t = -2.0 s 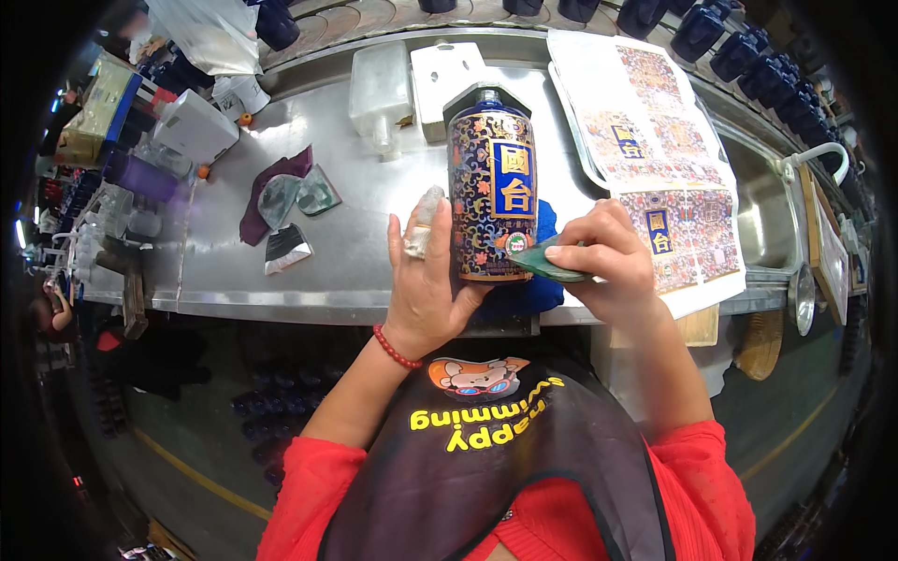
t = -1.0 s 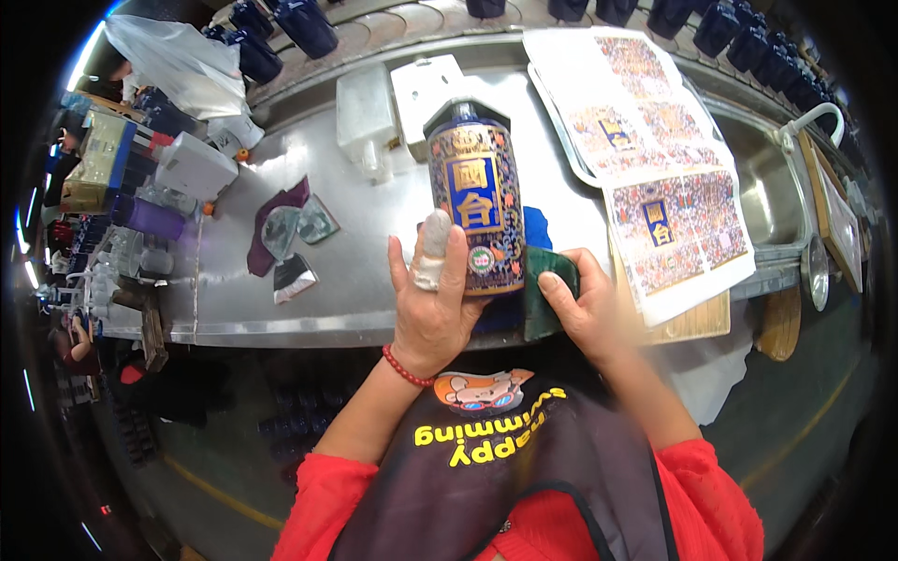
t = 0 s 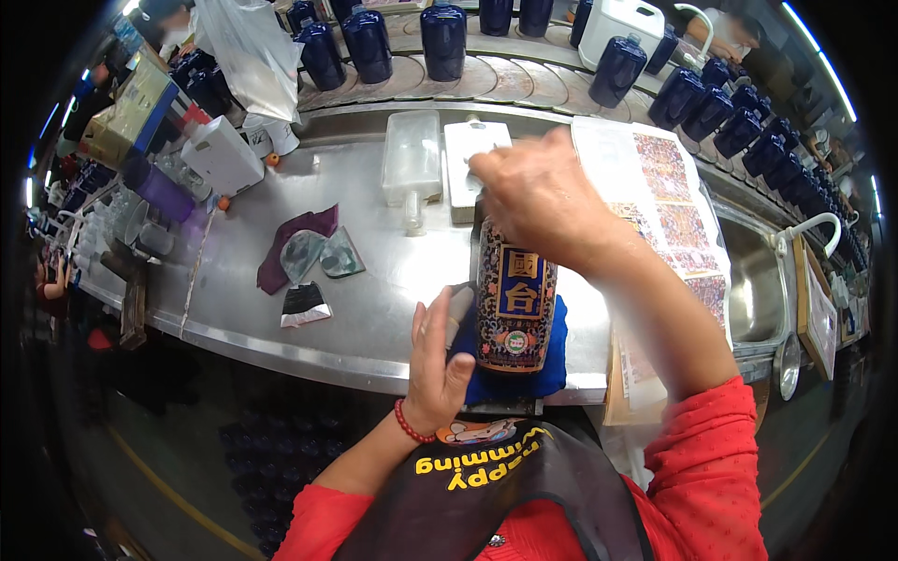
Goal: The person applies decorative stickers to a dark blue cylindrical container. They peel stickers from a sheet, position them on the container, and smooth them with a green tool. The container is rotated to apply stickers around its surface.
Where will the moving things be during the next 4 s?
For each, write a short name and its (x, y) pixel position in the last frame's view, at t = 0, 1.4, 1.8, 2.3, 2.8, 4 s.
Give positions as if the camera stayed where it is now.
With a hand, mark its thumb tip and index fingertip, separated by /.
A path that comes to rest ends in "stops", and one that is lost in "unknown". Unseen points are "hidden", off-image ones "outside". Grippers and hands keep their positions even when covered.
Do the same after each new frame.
green scraper: hidden (537, 267) (514, 351) (560, 243) (544, 317) (576, 304)
left hand: (474, 360)/(444, 290) (509, 373)/(463, 298) (516, 375)/(470, 296) (515, 371)/(483, 293) (511, 366)/(487, 291) (514, 356)/(501, 250)
right hand: (490, 201)/(498, 197) (550, 286)/(546, 273) (532, 341)/(525, 330) (562, 226)/(569, 204) (551, 305)/(551, 276) (582, 288)/(584, 274)

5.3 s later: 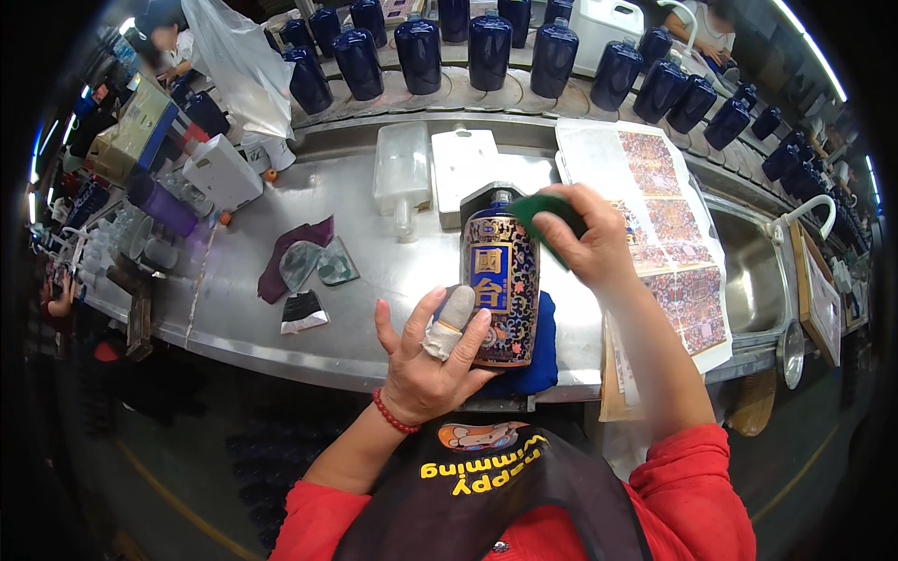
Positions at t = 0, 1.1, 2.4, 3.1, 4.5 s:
green scraper: (547, 220) (547, 191) (569, 237) (519, 227) (559, 243)
left hand: (491, 368)/(477, 315) (483, 363)/(448, 300) (464, 252)/(495, 210) (465, 257)/(486, 215) (456, 254)/(484, 212)
right hand: (538, 223)/(539, 201) (536, 194)/(539, 183) (563, 215)/(561, 213) (521, 197)/(520, 181) (560, 218)/(560, 198)

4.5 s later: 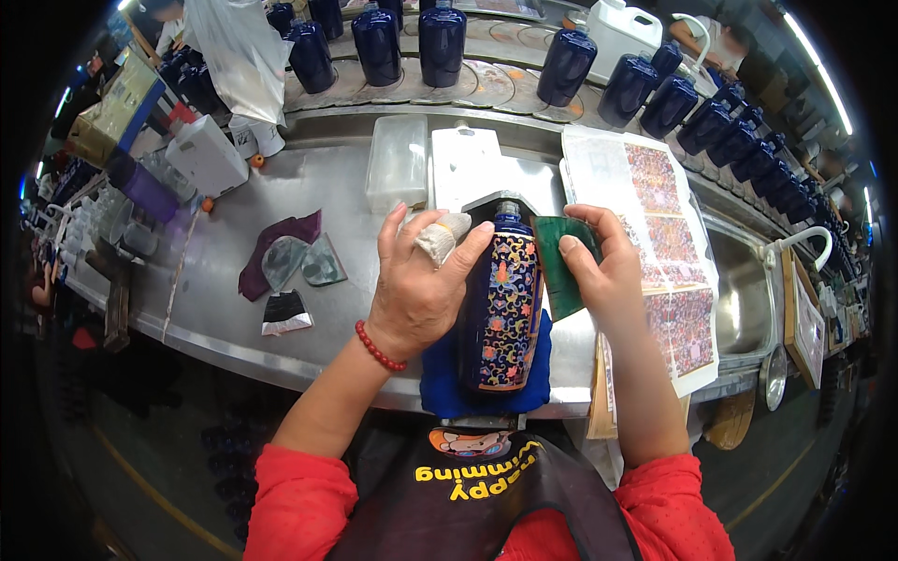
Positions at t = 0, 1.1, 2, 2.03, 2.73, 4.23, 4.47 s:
dark blue decorated bottle: (500, 303) (501, 304) (501, 296) (501, 298) (499, 299) (474, 312) (473, 312)
green scraper: (564, 262) (573, 288) (493, 377) (478, 417) (545, 393) hidden hidden
left hand: (454, 266)/(490, 225) (469, 284)/(508, 264) (440, 294)/(467, 257) (440, 296)/(467, 259) (441, 376)/(479, 366) (464, 393)/(434, 326) (462, 389)/(434, 327)
right hand: (568, 236)/(569, 214) (565, 300)/(566, 286) (523, 373)/(509, 359) (518, 390)/(504, 378) (539, 400)/(540, 380) (650, 161)/(643, 132) (650, 159)/(652, 140)

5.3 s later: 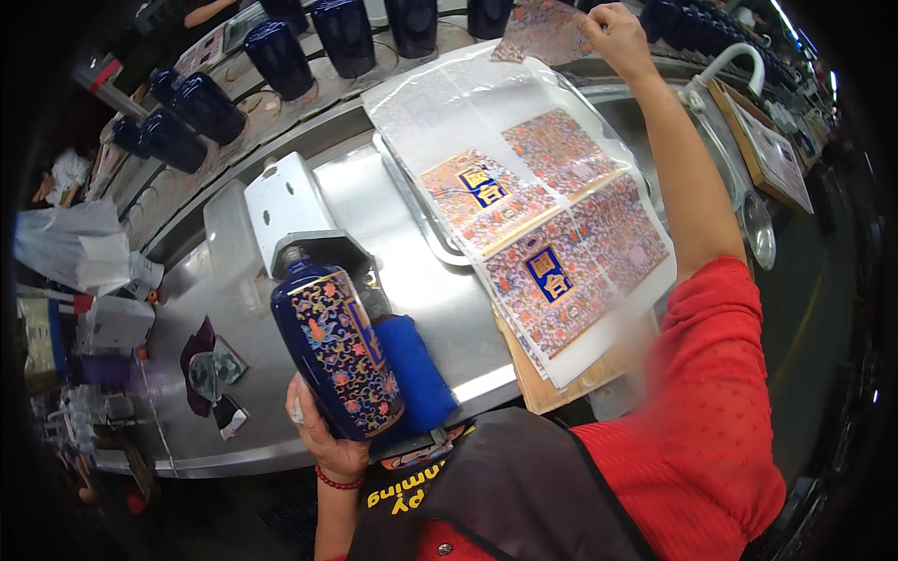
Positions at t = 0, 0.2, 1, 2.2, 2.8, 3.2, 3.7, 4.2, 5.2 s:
dark blue decorated bottle: (337, 348) (331, 348) (342, 343) (297, 385) (297, 385) (297, 385) (304, 374) (314, 365) (301, 376)
floral sticker with gold characters: (543, 34) (626, 58) (451, 118) (319, 473) (335, 371) (339, 350) (316, 369) (309, 373) (314, 376)
left hand: (372, 423)/(299, 382) (366, 429)/(294, 377) (382, 424)/(305, 373) (294, 497)/(261, 322) (289, 316)/(301, 318) (287, 297)/(298, 287) (330, 358)/(296, 301) (390, 409)/(311, 355) (353, 381)/(297, 309)
right hand: (584, 20)/(596, 28) (653, 68)/(655, 84) (490, 97)/(502, 100) (344, 440)/(360, 432) (337, 287)/(364, 268) (347, 260)/(363, 253) (363, 332)/(344, 269) (383, 341)/(368, 263) (380, 342)/(346, 278)

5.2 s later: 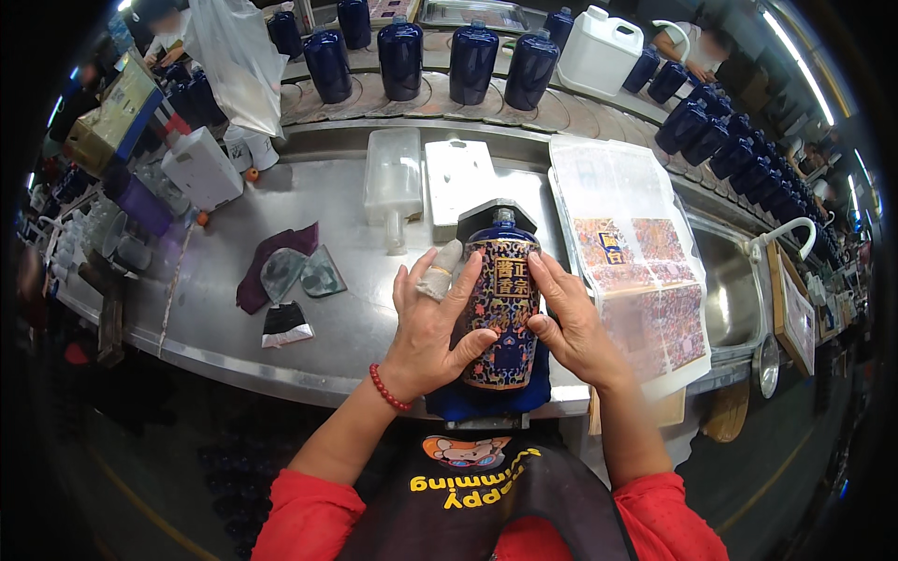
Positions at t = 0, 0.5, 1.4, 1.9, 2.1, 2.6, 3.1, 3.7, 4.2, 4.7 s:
dark blue decorated bottle: (500, 304) (501, 312) (501, 310) (502, 304) (500, 305) (492, 306) (486, 305) (481, 303) (477, 300) (468, 297)
green scraper: hidden hidden (555, 323) hidden hidden hidden hidden hidden hidden (571, 241)
floral sticker with gold characters: (501, 311) (502, 308) (503, 306) (503, 309) (503, 309) (526, 306) (521, 306) (484, 305) stops
left hand: (500, 338)/(478, 258) (492, 349)/(474, 252) (481, 371)/(475, 250) (482, 373)/(474, 254) (481, 376)/(464, 252) (491, 381)/(468, 312) (508, 385)/(489, 310) (515, 376)/(488, 304) (502, 304)/(488, 249) (469, 255)/(486, 225)
right hand: (525, 319)/(530, 257) (525, 333)/(536, 253) (525, 383)/(537, 253) (525, 381)/(534, 257) (526, 380)/(539, 256) (536, 388)/(560, 270) (540, 328)/(551, 249) (529, 318)/(522, 246) (534, 316)/(530, 240) (563, 269)/(548, 203)

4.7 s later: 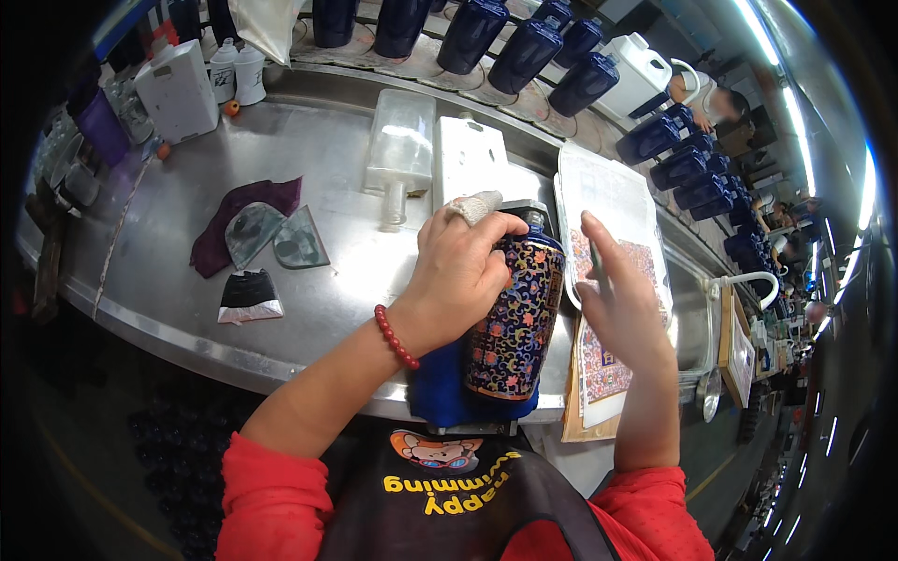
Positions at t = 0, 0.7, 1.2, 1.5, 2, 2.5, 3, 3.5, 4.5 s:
green scraper: (596, 262) (573, 219) (579, 221) (589, 259) (582, 278) (583, 280) (585, 282) (604, 291) hidden
floral sticker with gold characters: (498, 317) (499, 317) (499, 319) (499, 319) (498, 317) (497, 317) (497, 317) (498, 317) (535, 319)
left hand: (493, 255)/(516, 226) (490, 250)/(503, 230) (509, 258)/(507, 241) (512, 258)/(503, 246) (499, 256)/(499, 239) (510, 248)/(498, 247) (510, 250)/(504, 242) (495, 236)/(486, 232) (521, 381)/(500, 263)
right hand: (580, 286)/(584, 220) (541, 212)/(524, 201) (561, 217)/(548, 189) (576, 248)/(573, 216) (571, 263)/(568, 236) (570, 265)/(569, 238) (572, 266)/(570, 241) (604, 274)/(604, 249) (546, 327)/(565, 263)

